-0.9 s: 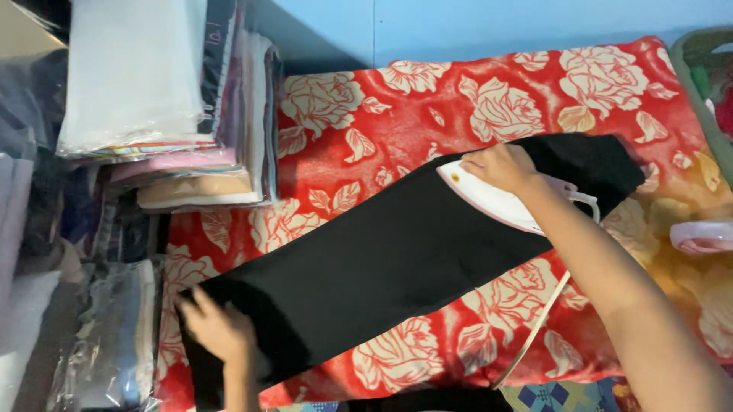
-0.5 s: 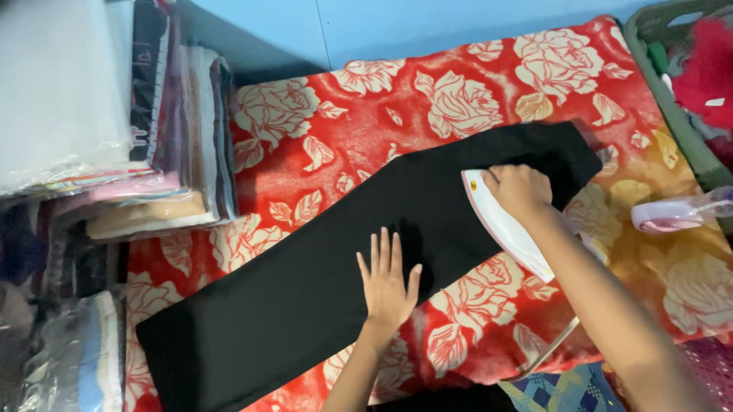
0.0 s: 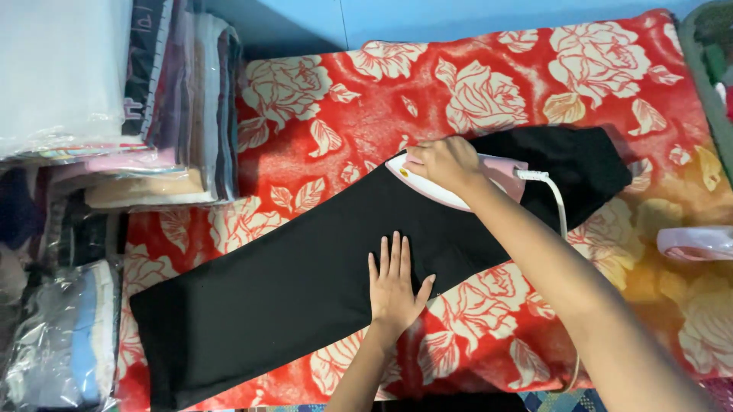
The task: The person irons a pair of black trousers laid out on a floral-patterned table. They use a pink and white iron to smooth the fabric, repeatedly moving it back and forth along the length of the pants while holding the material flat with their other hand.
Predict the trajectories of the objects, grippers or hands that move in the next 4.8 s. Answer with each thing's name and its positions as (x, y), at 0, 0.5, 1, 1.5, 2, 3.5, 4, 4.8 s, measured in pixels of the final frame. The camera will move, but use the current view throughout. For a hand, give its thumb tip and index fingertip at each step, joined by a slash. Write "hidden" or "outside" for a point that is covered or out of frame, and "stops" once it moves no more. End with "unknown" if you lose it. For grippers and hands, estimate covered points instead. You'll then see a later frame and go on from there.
pink and white iron: (460, 181) (459, 194) (423, 197) (479, 201) (527, 217) (427, 280) (355, 307) (266, 329)
left hand: (434, 276)/(406, 238) (434, 276)/(406, 239) (437, 275)/(404, 240) (429, 276)/(395, 238) (433, 276)/(397, 237) (250, 317)/(214, 304) (203, 336)/(156, 337) (147, 349)/(145, 338)
right hand: (408, 169)/(409, 158) (404, 189)/(412, 182) (364, 202)/(376, 195) (428, 175)/(433, 167) (492, 177)/(509, 163) (383, 282)/(374, 256) (321, 284)/(328, 260) (224, 326)/(230, 303)

